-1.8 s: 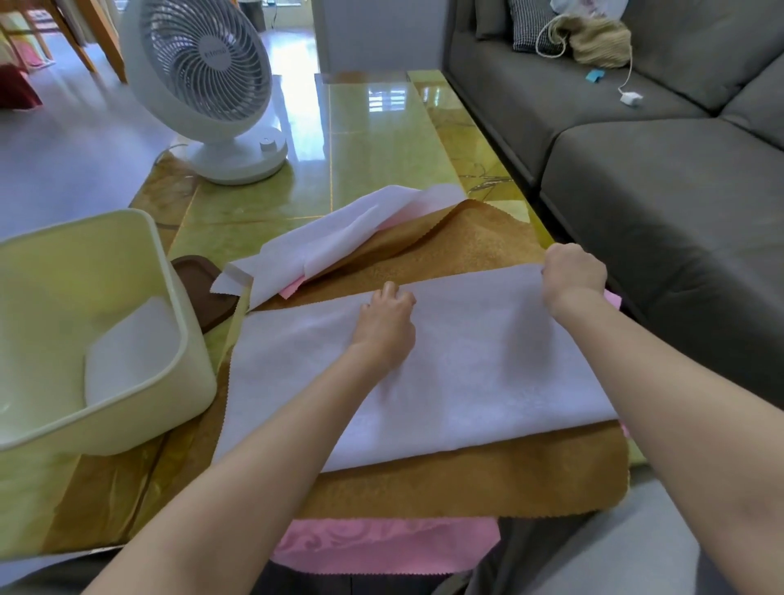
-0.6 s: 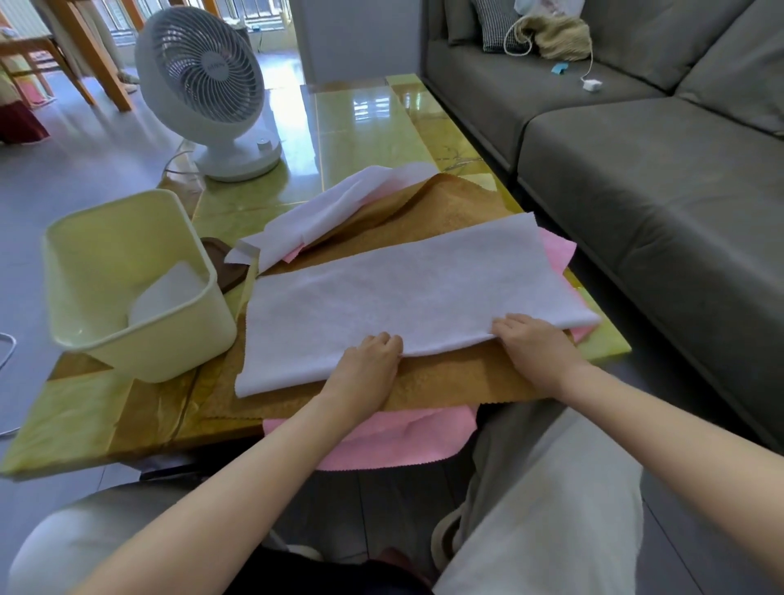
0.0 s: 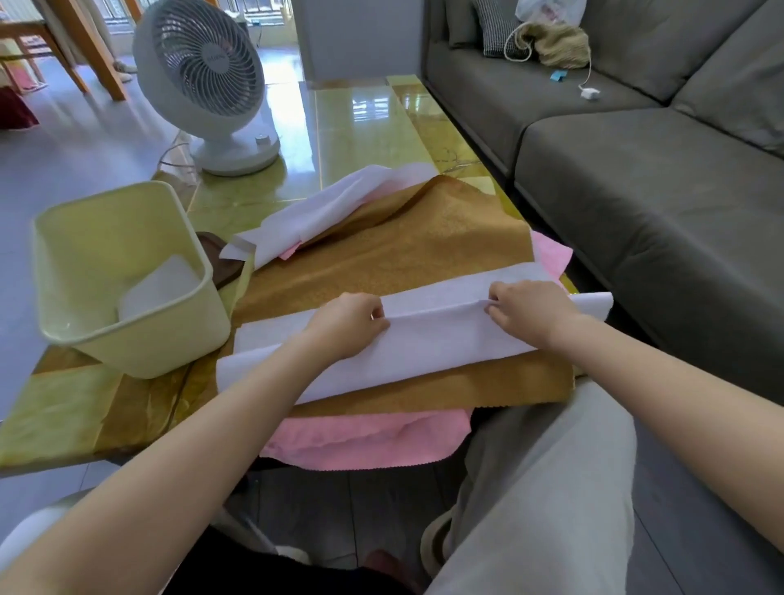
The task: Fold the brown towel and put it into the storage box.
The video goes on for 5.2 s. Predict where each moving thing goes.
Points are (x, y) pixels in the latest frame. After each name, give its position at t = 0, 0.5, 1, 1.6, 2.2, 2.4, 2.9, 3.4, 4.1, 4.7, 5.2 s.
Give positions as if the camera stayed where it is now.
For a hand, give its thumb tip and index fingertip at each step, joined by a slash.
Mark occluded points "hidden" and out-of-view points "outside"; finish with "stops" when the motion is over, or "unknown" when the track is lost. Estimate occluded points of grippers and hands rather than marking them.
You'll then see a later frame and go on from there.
white cloth: (416, 334) (413, 323) (410, 321) (409, 315) (409, 319) (411, 318) (412, 318) (426, 309) (444, 309) (398, 318) (384, 320)
left hand: (387, 313)/(379, 320) (375, 295)/(372, 298) (365, 292)/(366, 293) (341, 313)/(339, 300) (275, 362)/(277, 349) (269, 360)/(248, 343) (251, 364)/(241, 386) (370, 318)/(364, 315) (344, 335)/(336, 307) (270, 339)/(281, 301) (261, 340)/(270, 325)
right hand: (486, 297)/(497, 300) (469, 275)/(472, 273) (467, 271)/(467, 269) (357, 334)/(360, 316) (316, 356)/(323, 327) (312, 356)/(320, 321) (314, 356)/(321, 321) (378, 295)/(364, 321) (399, 343)/(403, 314) (341, 345)/(323, 314) (347, 343)/(344, 327)

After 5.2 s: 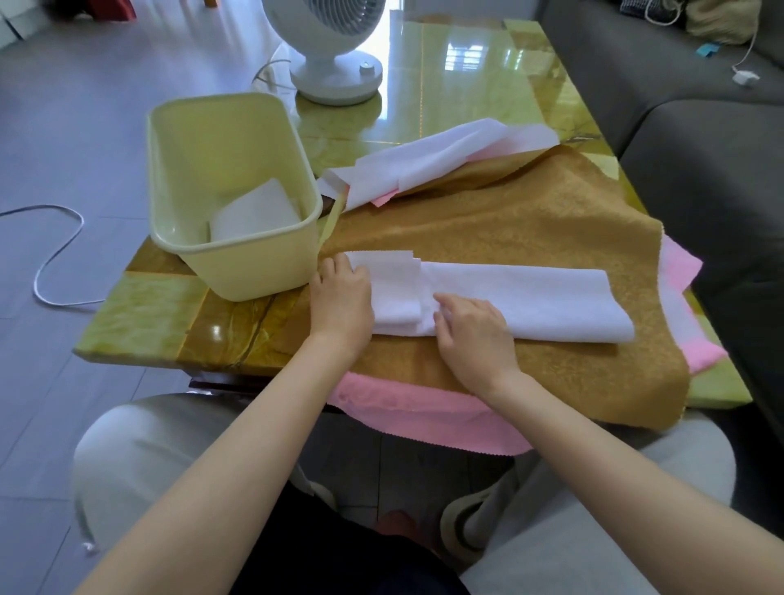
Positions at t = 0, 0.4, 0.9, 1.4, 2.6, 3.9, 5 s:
white cloth: (484, 296) (459, 297) (461, 298) (426, 293) (431, 297) (421, 292) (451, 288)
left hand: (349, 287)/(358, 273) (500, 306)/(503, 281) (526, 320)/(515, 279) (470, 272)/(476, 269) (452, 257)/(442, 250) (448, 296)/(438, 271) (397, 242)/(376, 220)
right hand: (440, 310)/(436, 292) (578, 320)/(618, 291) (590, 298)/(597, 307) (505, 304)/(494, 278) (526, 334)/(502, 317) (480, 312)/(476, 288) (428, 309)/(407, 294)

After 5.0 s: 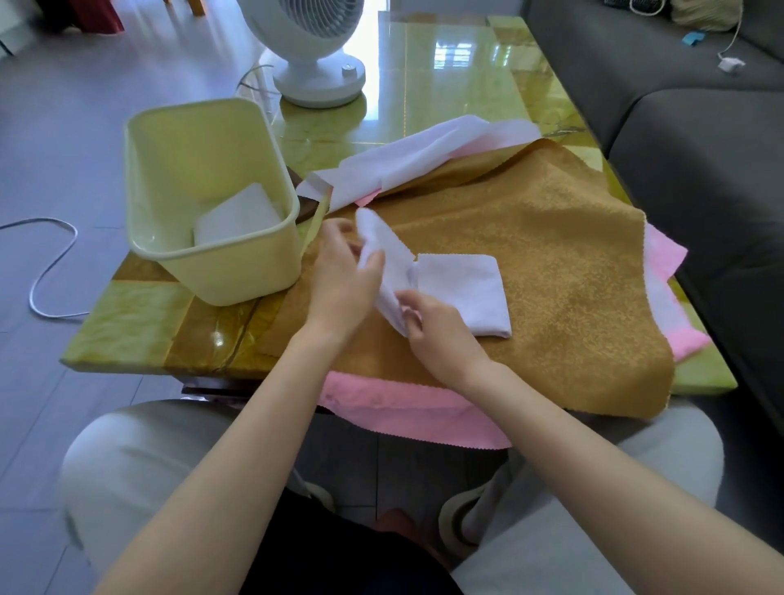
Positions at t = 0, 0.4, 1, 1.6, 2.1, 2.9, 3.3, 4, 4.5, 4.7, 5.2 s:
white cloth: (431, 285) (456, 283) (471, 290) (462, 277) (392, 175) (119, 105) (183, 200) (225, 212) stops
brown towel: (521, 270) (521, 270) (521, 270) (521, 270) (521, 270) (521, 270) (521, 270) (521, 270) (521, 270) (476, 260) (500, 262)
left hand: (374, 241)/(354, 220) (496, 263)/(491, 259) (447, 301)/(441, 274) (437, 300)/(432, 273) (376, 232)/(378, 224) (123, 195)/(125, 187) (118, 196)/(109, 163) (169, 191)/(171, 157) (407, 321)/(412, 320) (405, 323)/(408, 320) (397, 319)/(407, 333)
right hand: (409, 307)/(389, 292) (491, 266)/(499, 303) (517, 292)/(531, 313) (491, 274)/(495, 284) (422, 156)/(431, 148) (192, 82)/(202, 76) (221, 173)/(233, 194) (304, 191)/(302, 156) (423, 385)/(424, 337) (440, 379)/(428, 343) (524, 325)/(516, 317)

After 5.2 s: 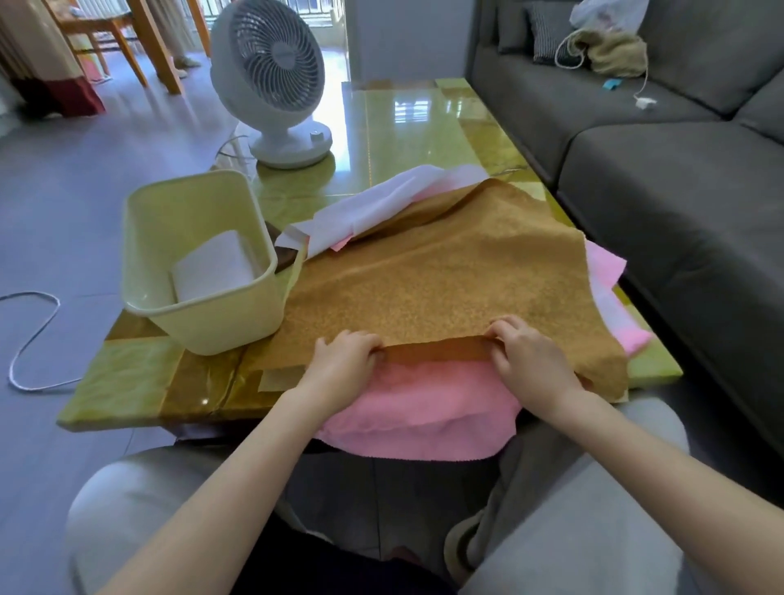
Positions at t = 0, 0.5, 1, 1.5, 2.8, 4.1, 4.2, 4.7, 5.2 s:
brown towel: (447, 282) (454, 308) (455, 288) (458, 288) (459, 346) (448, 335) (449, 338) (450, 339) (456, 315)
left hand: (377, 346)/(387, 358) (427, 369)/(423, 377) (371, 229)/(382, 230) (413, 348)/(415, 321) (370, 298)/(364, 288) (358, 252)/(362, 251) (358, 251)/(362, 250) (363, 248)/(365, 241) (414, 332)/(416, 323)
right hand: (489, 339)/(482, 333) (536, 341)/(536, 329) (529, 212)/(524, 208) (476, 347)/(478, 310) (459, 328)/(468, 287) (498, 245)/(497, 248) (497, 247)/(495, 251) (493, 241)/(491, 246) (428, 348)/(422, 330)

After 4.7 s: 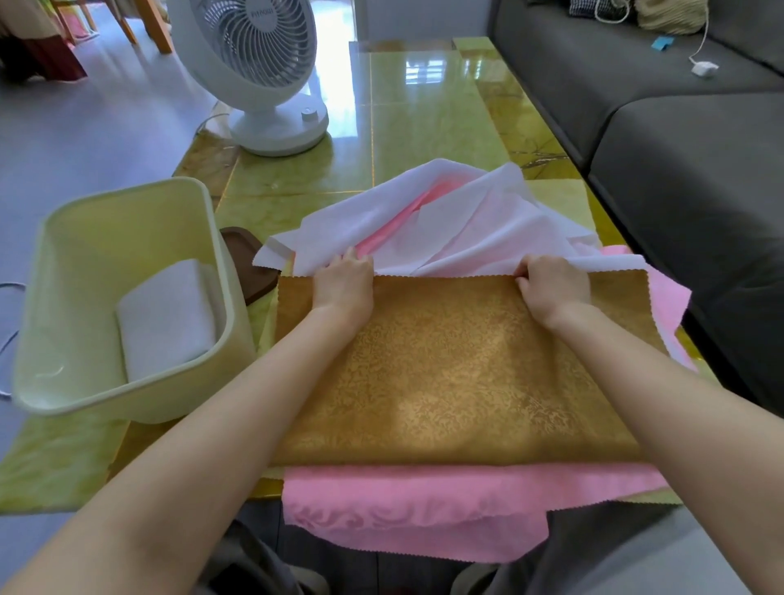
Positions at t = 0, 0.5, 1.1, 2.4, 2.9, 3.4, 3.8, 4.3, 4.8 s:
brown towel: (463, 371) (476, 363) (472, 376) (471, 388) (468, 388) (484, 393) (483, 398) (489, 400) (490, 403)
left hand: (360, 275)/(363, 262) (422, 393)/(423, 378) (421, 455)/(428, 419) (396, 344)/(394, 343) (382, 341)/(392, 337) (365, 388)/(364, 369) (308, 407)/(295, 383) (293, 409)/(265, 405) (288, 401)/(272, 377)
right hand: (525, 266)/(520, 269) (439, 420)/(432, 391) (553, 443)/(525, 412) (554, 334)/(560, 334) (542, 341)/(523, 320) (407, 415)/(415, 365) (396, 420)/(415, 367) (384, 426)/(414, 367) (388, 421)/(362, 388)

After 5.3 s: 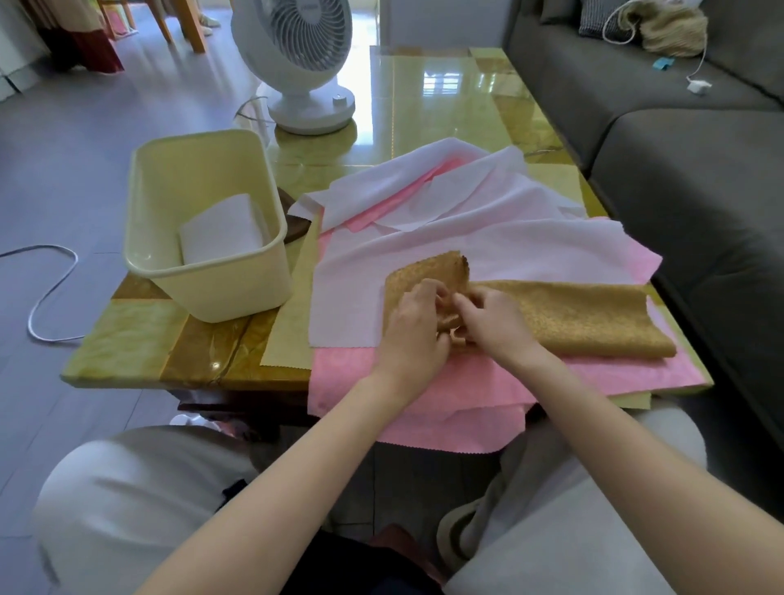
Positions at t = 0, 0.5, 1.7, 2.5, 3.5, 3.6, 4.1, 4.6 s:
brown towel: (527, 314) (526, 318) (444, 313) (431, 312) (405, 309) (405, 309) (400, 312) (395, 308)
left hand: (437, 331)/(446, 294) (403, 345)/(419, 325) (379, 300)/(389, 276) (497, 324)/(480, 285) (417, 281)/(420, 284) (415, 281)/(413, 281) (401, 297)/(413, 285) (332, 290)/(322, 281)
right hand: (451, 295)/(446, 313) (472, 326)/(482, 300) (472, 311)/(477, 292) (540, 307)/(569, 321) (454, 316)/(440, 305) (451, 328)/(441, 313) (447, 329)/(433, 312) (389, 344)/(382, 313)

